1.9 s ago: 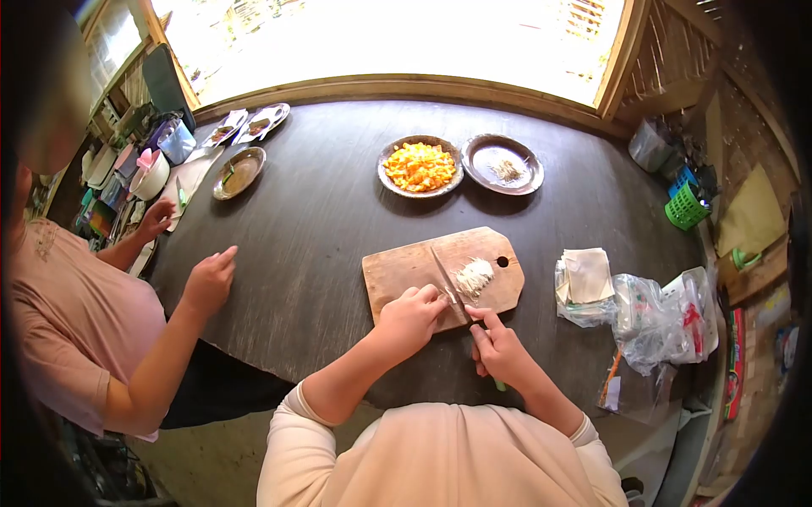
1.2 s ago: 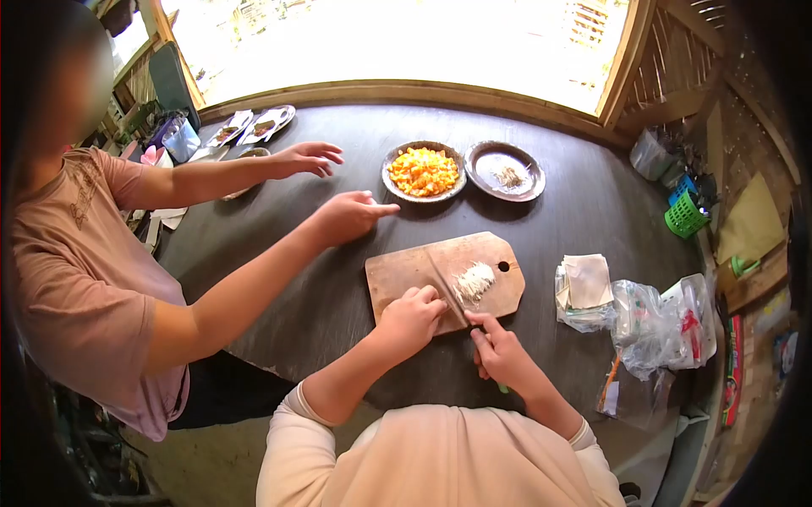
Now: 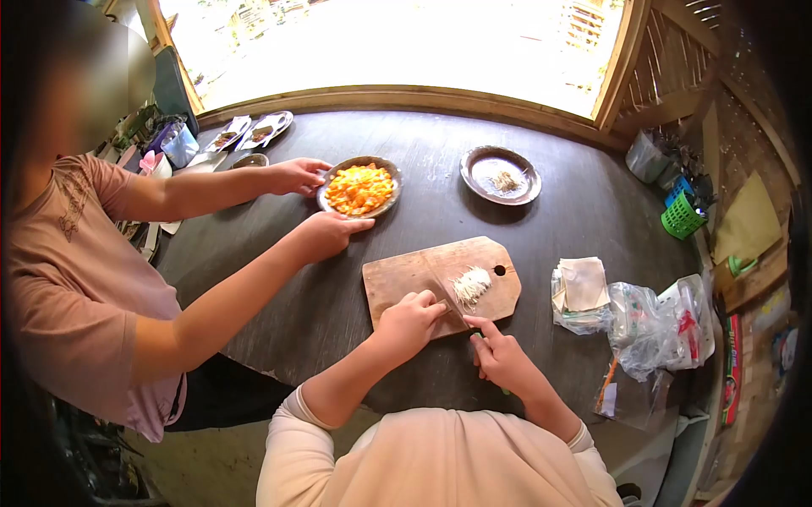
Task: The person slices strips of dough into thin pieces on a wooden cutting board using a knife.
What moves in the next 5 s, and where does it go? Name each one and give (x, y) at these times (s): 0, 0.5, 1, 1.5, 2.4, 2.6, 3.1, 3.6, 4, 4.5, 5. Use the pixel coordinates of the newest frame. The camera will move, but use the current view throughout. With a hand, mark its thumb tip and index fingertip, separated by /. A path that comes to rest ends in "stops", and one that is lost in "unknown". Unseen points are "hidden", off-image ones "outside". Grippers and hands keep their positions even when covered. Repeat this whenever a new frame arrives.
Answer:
right hand: (474, 338)/(467, 316) (468, 343)/(459, 318) (465, 343)/(458, 320) (466, 344)/(459, 320) (466, 342)/(458, 320) stops

